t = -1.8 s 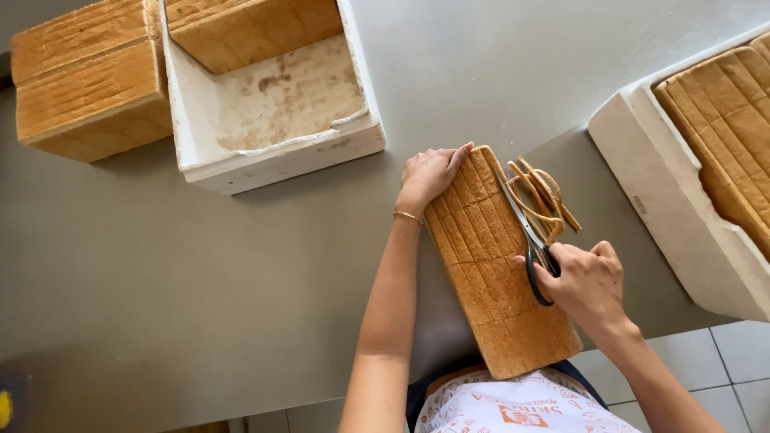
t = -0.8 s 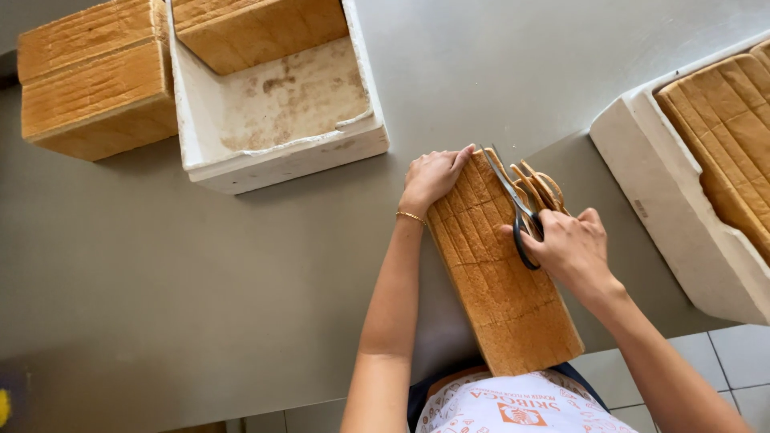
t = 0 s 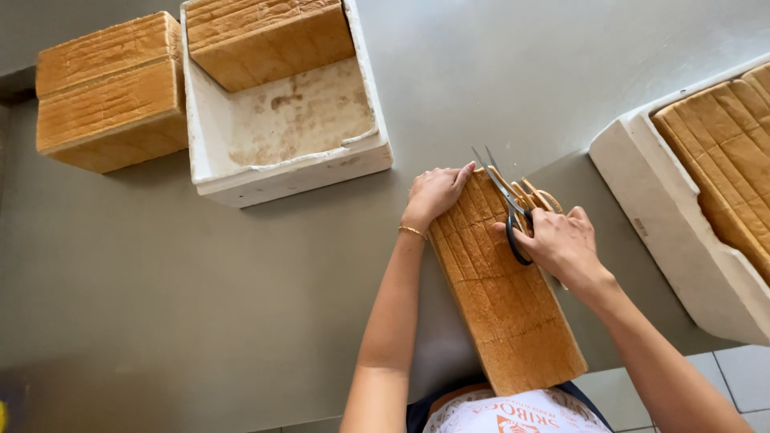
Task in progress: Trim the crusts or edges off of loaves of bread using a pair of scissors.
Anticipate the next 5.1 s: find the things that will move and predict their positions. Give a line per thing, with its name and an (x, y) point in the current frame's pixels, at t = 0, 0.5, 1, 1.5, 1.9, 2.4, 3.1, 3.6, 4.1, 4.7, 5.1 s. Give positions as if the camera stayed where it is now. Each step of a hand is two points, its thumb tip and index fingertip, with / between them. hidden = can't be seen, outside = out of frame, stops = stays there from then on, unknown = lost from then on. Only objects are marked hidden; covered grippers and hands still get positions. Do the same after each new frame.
loaf of bread: (505, 284) (504, 284) (505, 290) (423, 329) (401, 312) (461, 291) (454, 284) (456, 276) (460, 285) stops
black-handled scissors: (511, 206) (513, 212) (623, 336) (600, 390) (636, 340) (637, 320) (581, 346) (620, 324) (683, 277) (676, 293) (676, 293)
bunch of crust strips: (539, 200) (539, 200) (539, 200) (539, 200) (539, 200) (539, 200) (539, 200) (539, 200) (539, 200) (539, 200) (592, 234)
left hand: (470, 167)/(468, 184) (470, 166)/(466, 184) (468, 183)/(465, 185) (316, 316)/(320, 315) (313, 324)/(304, 298) (399, 343)/(402, 319) (431, 291)/(398, 263) (439, 289)/(397, 263) (443, 294)/(398, 264) stops
right hand: (507, 229)/(533, 238) (516, 224)/(538, 236) (606, 349)/(604, 369) (549, 372)/(532, 391) (528, 290)/(513, 293) (531, 296)/(524, 290) (518, 336)/(524, 340) (554, 310)/(555, 310) (616, 284)/(639, 283) (587, 263)/(611, 245) (524, 233)/(532, 202)

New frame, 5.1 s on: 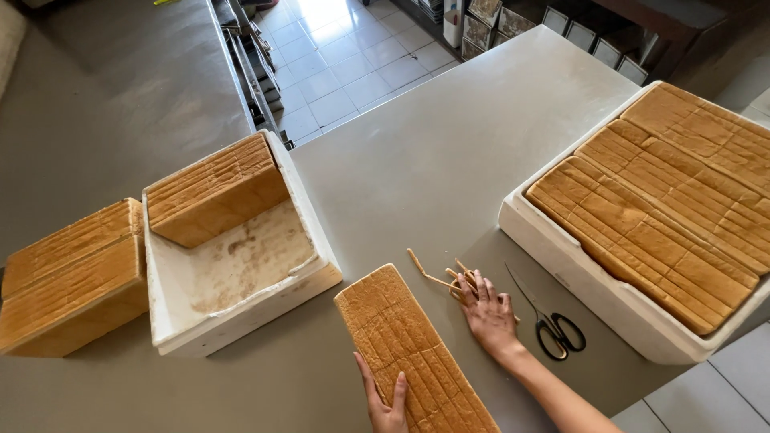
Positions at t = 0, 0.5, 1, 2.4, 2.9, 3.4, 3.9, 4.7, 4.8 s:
loaf of bread: (415, 363) (413, 365) (405, 364) (407, 371) (417, 362) (416, 367) (428, 361) stops
black-handled scissors: (541, 316) (541, 316) (541, 316) (541, 316) (541, 316) (517, 327) (542, 346) (513, 410) (515, 420)
bunch of crust strips: (474, 292) (487, 294) (524, 313) (475, 299) stops
left hand: (402, 377)/(358, 356) (400, 379)/(357, 358) (395, 384)/(353, 362) (393, 381)/(351, 356) (403, 369)/(358, 347) (402, 371)/(357, 351) (411, 366)/(369, 344) (396, 340)/(349, 318) (393, 305)/(363, 276)
right hand: (466, 303)/(463, 274) (491, 291)/(477, 268) (524, 312)/(497, 294) (495, 296)/(499, 277) (510, 340)/(521, 310) (536, 334)/(545, 322) (565, 369)/(566, 365) (510, 423)/(528, 421) (508, 427)/(528, 430)

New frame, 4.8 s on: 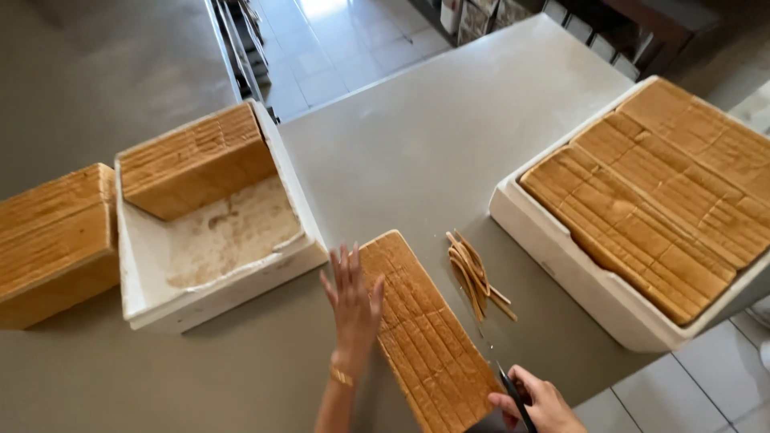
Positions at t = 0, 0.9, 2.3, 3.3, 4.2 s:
loaf of bread: (421, 333) (418, 327) (418, 315) stops
black-handled scissors: (507, 382) (508, 360) (522, 405) (514, 396) (499, 385)
left hand: (383, 276)/(353, 245) (392, 218)/(377, 245) (394, 214)/(375, 244) (391, 213)/(380, 237) (393, 227)/(380, 219)
right hand: (491, 394)/(510, 396) (508, 382)/(505, 385) outside/(561, 430) outside (510, 427)/(549, 428)

